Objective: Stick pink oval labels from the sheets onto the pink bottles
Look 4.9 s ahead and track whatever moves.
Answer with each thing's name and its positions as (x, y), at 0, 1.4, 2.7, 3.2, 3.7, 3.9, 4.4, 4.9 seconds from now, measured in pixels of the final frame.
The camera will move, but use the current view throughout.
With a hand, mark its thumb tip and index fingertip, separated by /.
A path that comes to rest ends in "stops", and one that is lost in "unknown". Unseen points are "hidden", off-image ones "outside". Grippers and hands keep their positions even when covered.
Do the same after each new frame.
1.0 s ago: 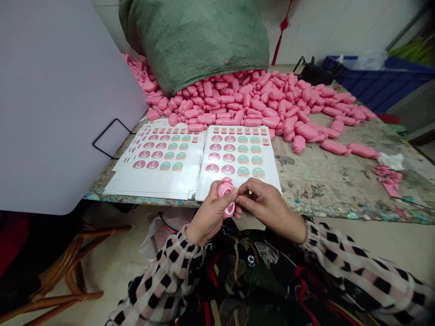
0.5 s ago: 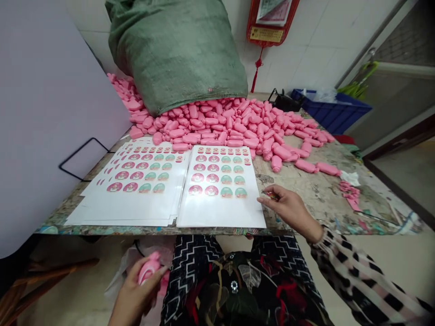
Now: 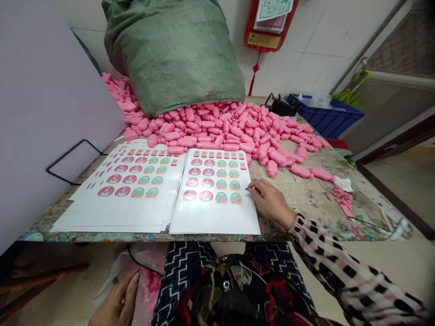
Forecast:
partly used sticker sheet: (215, 189) (217, 188) hidden hidden (134, 183) stops
pink bottle: hidden hidden hidden hidden hidden (264, 155) (248, 198) (231, 178)
left hand: (137, 280)/(141, 272) (203, 221)/(214, 215) unknown
right hand: (252, 189)/(249, 189) (225, 207)/(228, 212) (216, 231)/(213, 224) (242, 202)/(238, 200) (258, 156)/(263, 151) (264, 155)/(267, 152) (261, 182)/(256, 183) (256, 172)/(253, 171)

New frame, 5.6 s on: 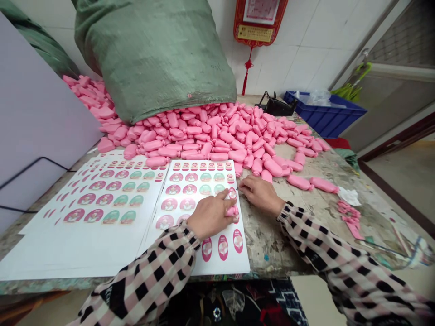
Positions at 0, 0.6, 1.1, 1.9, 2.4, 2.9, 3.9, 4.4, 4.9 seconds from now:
pink bottle: (232, 212) (232, 213) (233, 212) (233, 215) (233, 215) (233, 214) (231, 213) (219, 203) (220, 206)
pink oval label: (232, 194) (232, 194) (232, 194) (232, 194) (232, 194) (232, 194) (237, 187) (224, 203) (222, 205)
left hand: (237, 219)/(237, 203) (238, 220)/(238, 204) (239, 222)/(240, 204) (238, 224)/(240, 206) (239, 224)/(240, 206) (239, 225)/(240, 205) (238, 223)/(239, 207) (208, 180)/(228, 189) (209, 183)/(232, 193)
right hand: (242, 188)/(240, 189) (239, 191)/(240, 193) (239, 189)/(241, 192) (242, 192)/(242, 194) (242, 195)/(242, 197) (243, 195)/(243, 197) (239, 185)/(249, 187) (232, 206)/(237, 207) (228, 209)/(234, 210)

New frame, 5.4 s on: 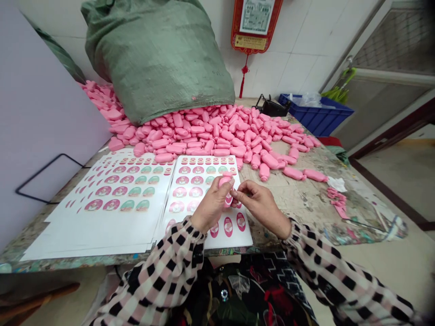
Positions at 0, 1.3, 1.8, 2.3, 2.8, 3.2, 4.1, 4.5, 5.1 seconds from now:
pink bottle: (264, 172) (247, 204) (229, 222) (239, 221) (239, 222) (240, 221) (240, 224) stops
left hand: (234, 180)/(235, 181) (171, 273)/(175, 262) (234, 228)/(233, 225) (244, 228)/(242, 210) (245, 229)/(242, 210) (245, 229)/(242, 211) (246, 234)/(246, 212) stops
right hand: (234, 193)/(236, 197) (254, 199)/(254, 200) (251, 198)/(247, 197) (246, 195)/(246, 196) (247, 196)/(245, 197) (248, 201)/(246, 203) (246, 203)/(246, 205) (245, 197)/(245, 198) (245, 197)/(245, 198)

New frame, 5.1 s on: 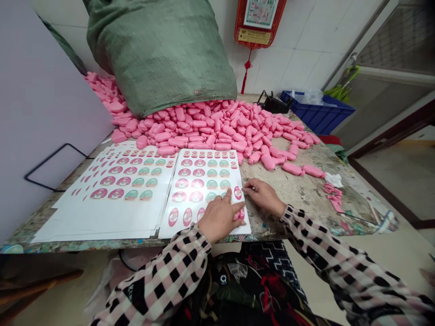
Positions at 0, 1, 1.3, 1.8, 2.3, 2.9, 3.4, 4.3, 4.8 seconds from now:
pink bottle: (239, 215) (239, 214) (239, 213) (222, 198) (223, 199) (224, 199) (224, 198) (218, 213) (121, 296)
pink oval label: (238, 193) (238, 192) (240, 185) (229, 197) (225, 199) (226, 199) (225, 199) (219, 215) hidden
left hand: (244, 222)/(245, 203) (247, 224)/(246, 203) (246, 224)/(246, 204) (214, 178)/(229, 185) (214, 178)/(235, 184) (217, 177)/(238, 182) (215, 177)/(236, 183) (220, 194)/(227, 201) (135, 284)/(132, 289)
right hand: (245, 189)/(244, 190) (240, 189)/(244, 189) (242, 183)/(249, 184) (237, 194)/(244, 195) (233, 198)/(237, 199) (232, 197)/(236, 200) (233, 195)/(236, 193) (224, 197)/(230, 199) (267, 163)/(271, 159)

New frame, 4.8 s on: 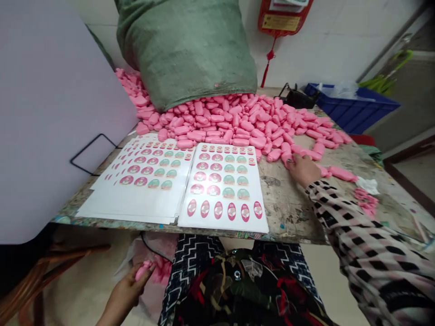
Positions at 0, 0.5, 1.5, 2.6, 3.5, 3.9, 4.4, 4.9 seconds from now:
pink bottle: (287, 160) (279, 162) (256, 215) (253, 212) (253, 212) (253, 212) (252, 212) (237, 209)
pink oval label: (258, 209) (258, 209) (258, 209) (258, 209) (258, 209) (258, 209) (258, 209) (263, 196)
small thin metal blade: hidden hidden (267, 205) (268, 215) hidden hidden hidden hidden
left hand: (155, 263)/(152, 266) (162, 256)/(162, 265) (257, 220)/(257, 211) (255, 221)/(254, 200) (254, 221)/(253, 200) (257, 221)/(253, 197) (257, 222)/(254, 197) (242, 188)/(247, 188)
right hand: (288, 161)/(292, 157) (278, 170)/(281, 165) (269, 205)/(267, 206) (269, 216)/(268, 220) (264, 202)/(264, 204) (264, 205)/(266, 208) (263, 206)/(267, 209) (271, 196)/(273, 198)

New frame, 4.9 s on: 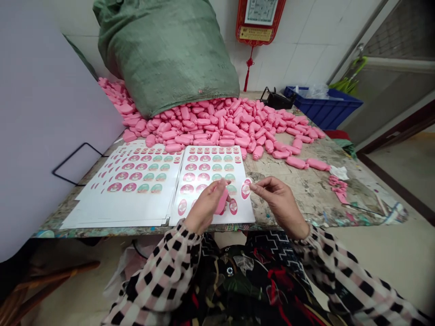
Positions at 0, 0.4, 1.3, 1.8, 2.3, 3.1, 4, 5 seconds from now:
pink bottle: (221, 200) (225, 198) (225, 202) (146, 246) hidden hidden hidden hidden
pink bottle: (258, 152) (258, 152) (258, 152) (256, 151) (247, 168) (222, 212) (224, 210) (225, 210)
pink oval label: (246, 188) (227, 197) (227, 204) (142, 251) hidden hidden hidden hidden
left hand: (226, 182)/(233, 184) (215, 176)/(234, 180) (238, 199)/(234, 187) (163, 240)/(158, 237) (139, 277)/(134, 271) (226, 216)/(225, 211) (227, 217)/(226, 202) (226, 217)/(227, 201)
right hand: (252, 187)/(255, 190) (233, 193)/(239, 195) (235, 200)/(237, 201) (255, 157)/(259, 155) unknown

